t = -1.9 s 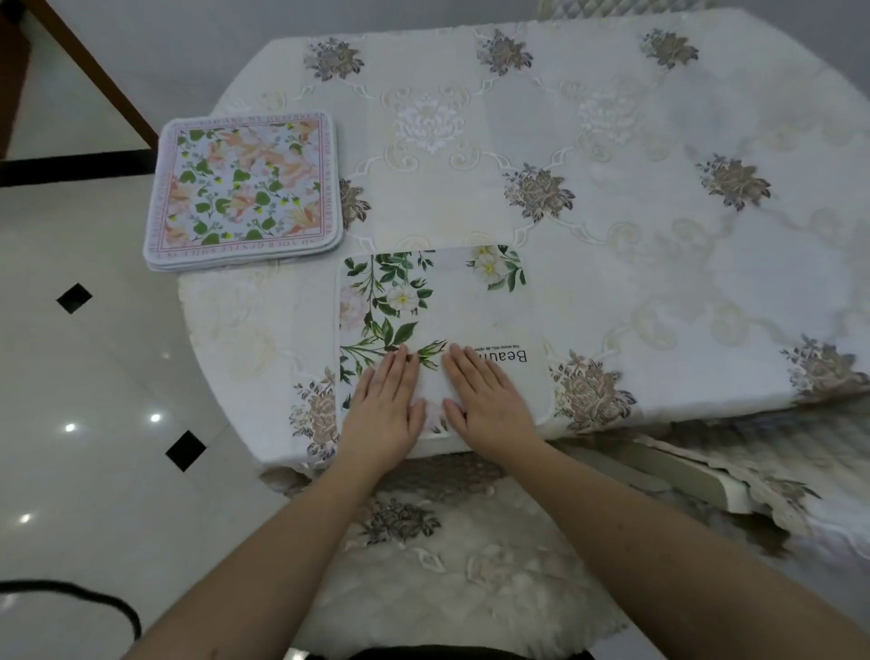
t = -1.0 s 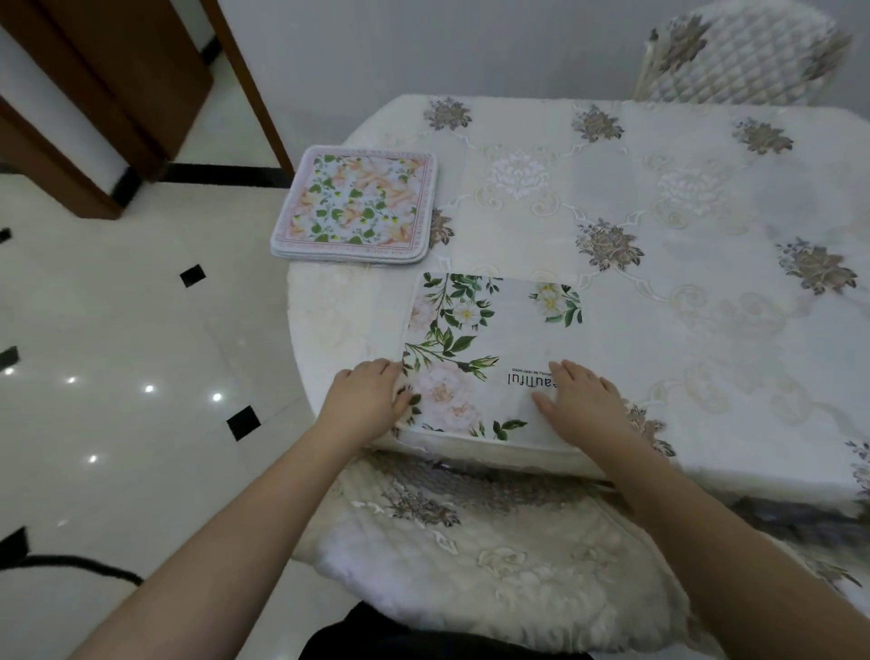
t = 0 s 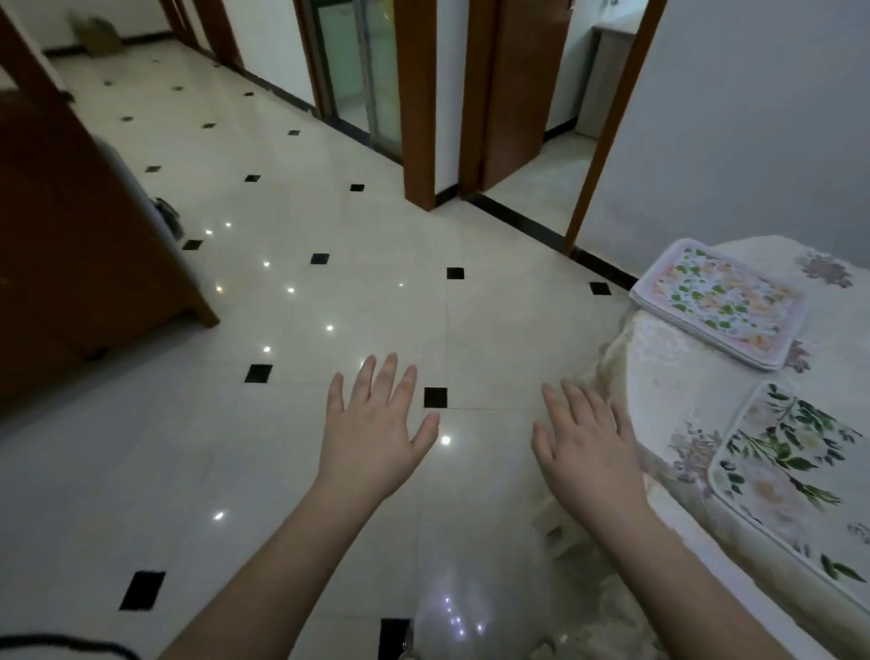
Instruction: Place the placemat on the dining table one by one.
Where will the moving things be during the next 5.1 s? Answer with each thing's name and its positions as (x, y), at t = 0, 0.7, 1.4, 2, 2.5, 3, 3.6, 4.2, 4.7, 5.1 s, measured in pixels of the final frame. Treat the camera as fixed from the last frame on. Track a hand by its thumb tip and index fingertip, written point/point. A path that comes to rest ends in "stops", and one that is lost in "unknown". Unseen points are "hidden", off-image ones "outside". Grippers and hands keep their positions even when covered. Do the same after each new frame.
left hand: (433, 410)/(409, 366) (455, 314)/(439, 286) (468, 199)/(461, 178) (518, 164)/(519, 150) (617, 142)/(627, 134) (683, 164)/(696, 170) (723, 221)/(738, 237) (732, 260)/(749, 278) (732, 260)/(745, 288) (733, 257)/(753, 282)
right hand: (541, 426)/(550, 407) (522, 329)/(521, 312) (501, 209)/(512, 200) (543, 181)/(557, 186) (629, 169)/(643, 176) (689, 187)/(711, 194) (701, 245)/(729, 258) (696, 285)/(712, 309) (699, 292)/(722, 326) (700, 294)/(722, 326)

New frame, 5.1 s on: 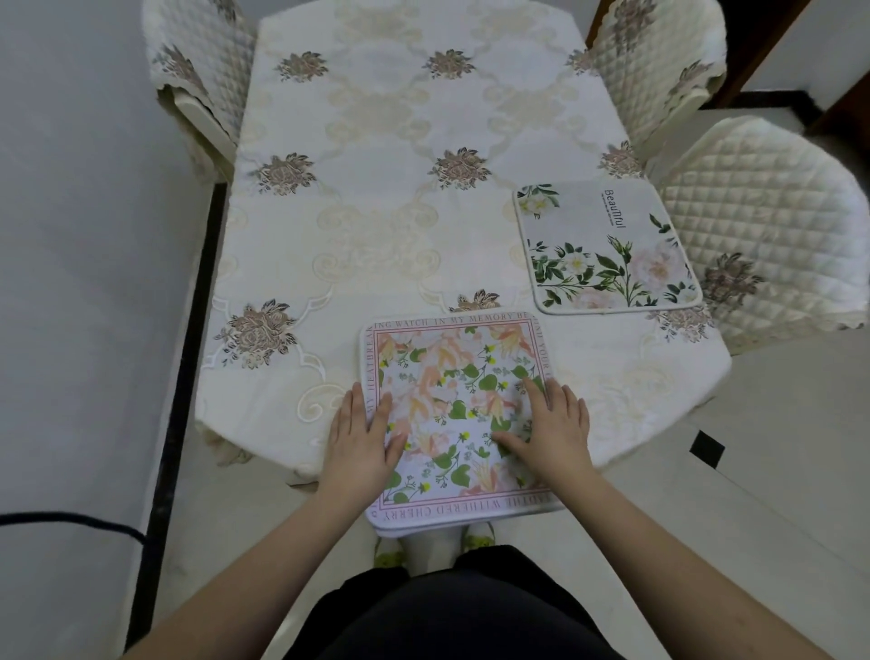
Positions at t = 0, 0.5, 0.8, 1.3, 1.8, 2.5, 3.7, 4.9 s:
placemat with peach lilies and green leaves: (457, 412) (460, 412) (472, 407) (462, 409) (333, 449) outside outside (145, 197)
left hand: (402, 429)/(384, 390) (406, 422)/(393, 386) (411, 418)/(406, 368) (378, 429)/(352, 381) (230, 516)/(176, 480) outside outside (70, 163)/(71, 122)
right hand: (493, 428)/(529, 376) (505, 419)/(544, 376) (545, 394)/(569, 360) (532, 392)/(543, 345) (412, 404)/(408, 343) (89, 545)/(76, 467) (14, 317)/(19, 263) (195, 204)/(234, 178)

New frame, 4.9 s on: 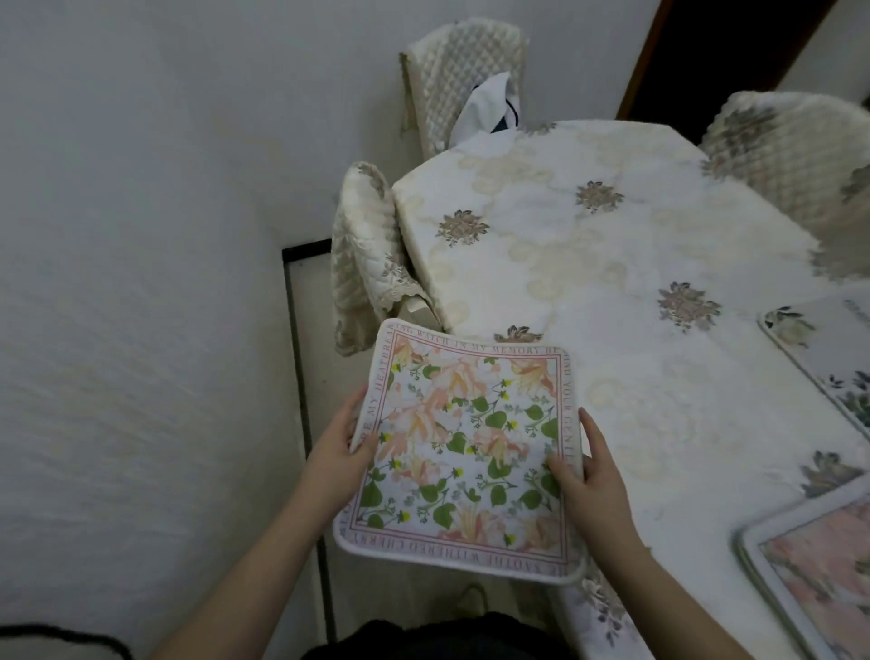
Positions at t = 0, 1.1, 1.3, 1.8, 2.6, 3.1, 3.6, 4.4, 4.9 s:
placemat with peach lilies and green leaves: (462, 446) (579, 434) (598, 446) (602, 455) (612, 454) stops
left hand: (384, 432)/(372, 382) (541, 370)/(570, 343) (557, 384)/(583, 356) (564, 379)/(586, 366) (657, 397)/(674, 398) (651, 416)/(673, 408) (636, 389)/(666, 371) (606, 429)/(633, 413) (590, 393)/(618, 372)
right hand: (550, 451)/(578, 407) (629, 512)/(682, 522) (649, 525)/(700, 537) (656, 544)/(703, 553) (668, 411)/(694, 413) (657, 424)/(685, 428) (680, 456)/(726, 461) (610, 451)/(641, 452) (650, 511)/(699, 517)

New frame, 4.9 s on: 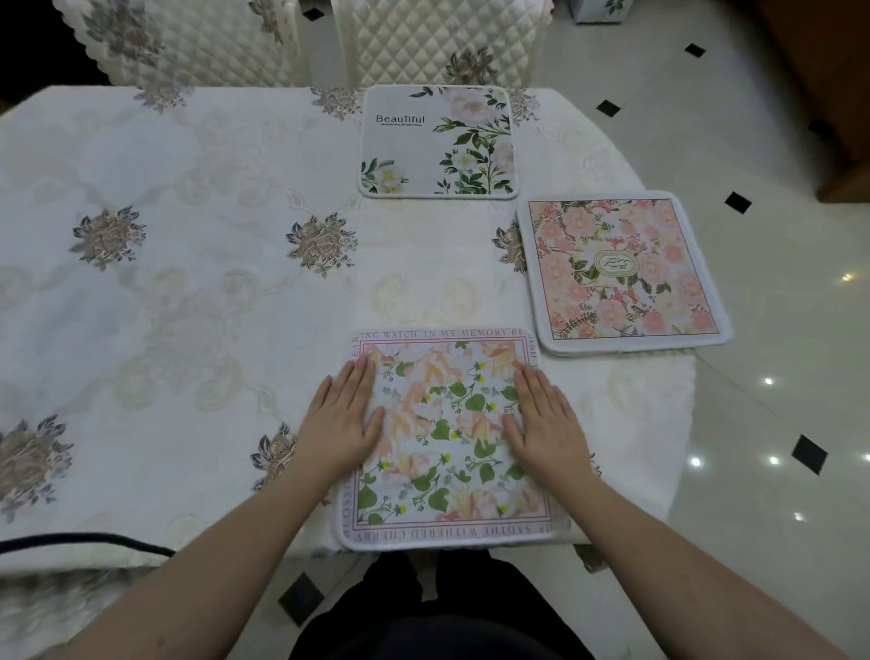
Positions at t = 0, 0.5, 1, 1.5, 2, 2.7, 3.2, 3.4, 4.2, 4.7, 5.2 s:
left hand: (380, 405)/(367, 361) (423, 466)/(413, 425) (407, 483)/(400, 433) (377, 455)/(358, 409) (592, 447)/(603, 394) outside outside outside outside outside (796, 252)/(721, 226)
right hand: (508, 412)/(522, 370) (456, 468)/(466, 424) (477, 480)/(482, 431) (564, 484)/(571, 440) (684, 540)/(720, 488) outside outside outside outside outside outside

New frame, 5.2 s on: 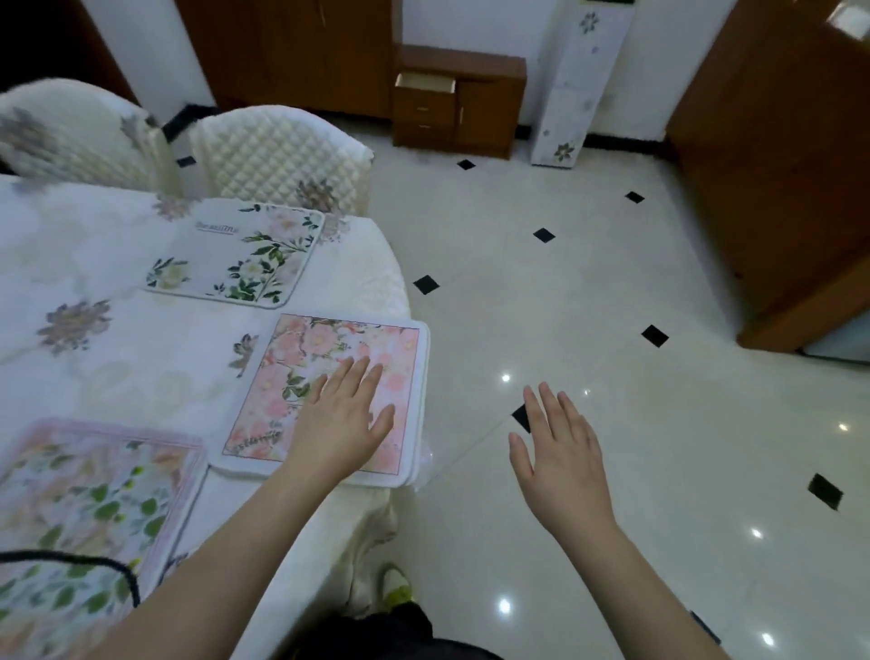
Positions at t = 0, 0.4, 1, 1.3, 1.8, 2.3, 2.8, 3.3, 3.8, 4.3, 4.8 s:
pink floral placemat with white border: (330, 391) (330, 391) (330, 391) (330, 391) (330, 391) (330, 391) (334, 379) (334, 376) (305, 351) (324, 324) (409, 244)
left hand: (388, 404)/(374, 365) (309, 373)/(292, 349) (285, 385)/(250, 386) (300, 400)/(253, 417) (322, 431)/(263, 454) (317, 430)/(262, 449) (304, 442)/(241, 455) (292, 447)/(241, 454) (234, 438)/(174, 446) (236, 393)/(181, 386) (326, 263)/(292, 245)
right hand: (519, 435)/(531, 397) (418, 370)/(426, 340) (359, 335)/(347, 316) (350, 327)/(329, 314) (352, 351)/(322, 318) (353, 352)/(324, 317) (340, 320)/(322, 303) (343, 317)/(318, 294) (331, 284)/(302, 255) (367, 262)/(347, 228) (460, 210)/(450, 180)

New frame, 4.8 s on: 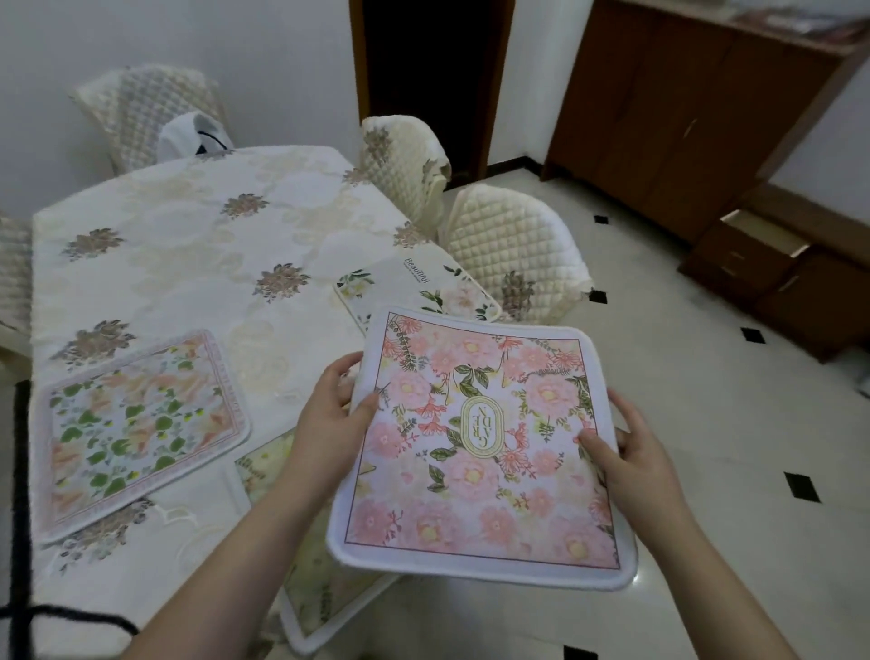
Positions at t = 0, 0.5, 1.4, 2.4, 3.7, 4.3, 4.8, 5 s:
pink floral placemat with white border: (481, 427) (743, 390) (821, 193) outside outside outside outside outside
left hand: (378, 388)/(365, 352) (630, 331)/(623, 292) (723, 145)/(715, 120) outside outside outside outside outside
right hand: (581, 432)/(600, 389) (863, 415)/outside outside outside outside outside outside outside

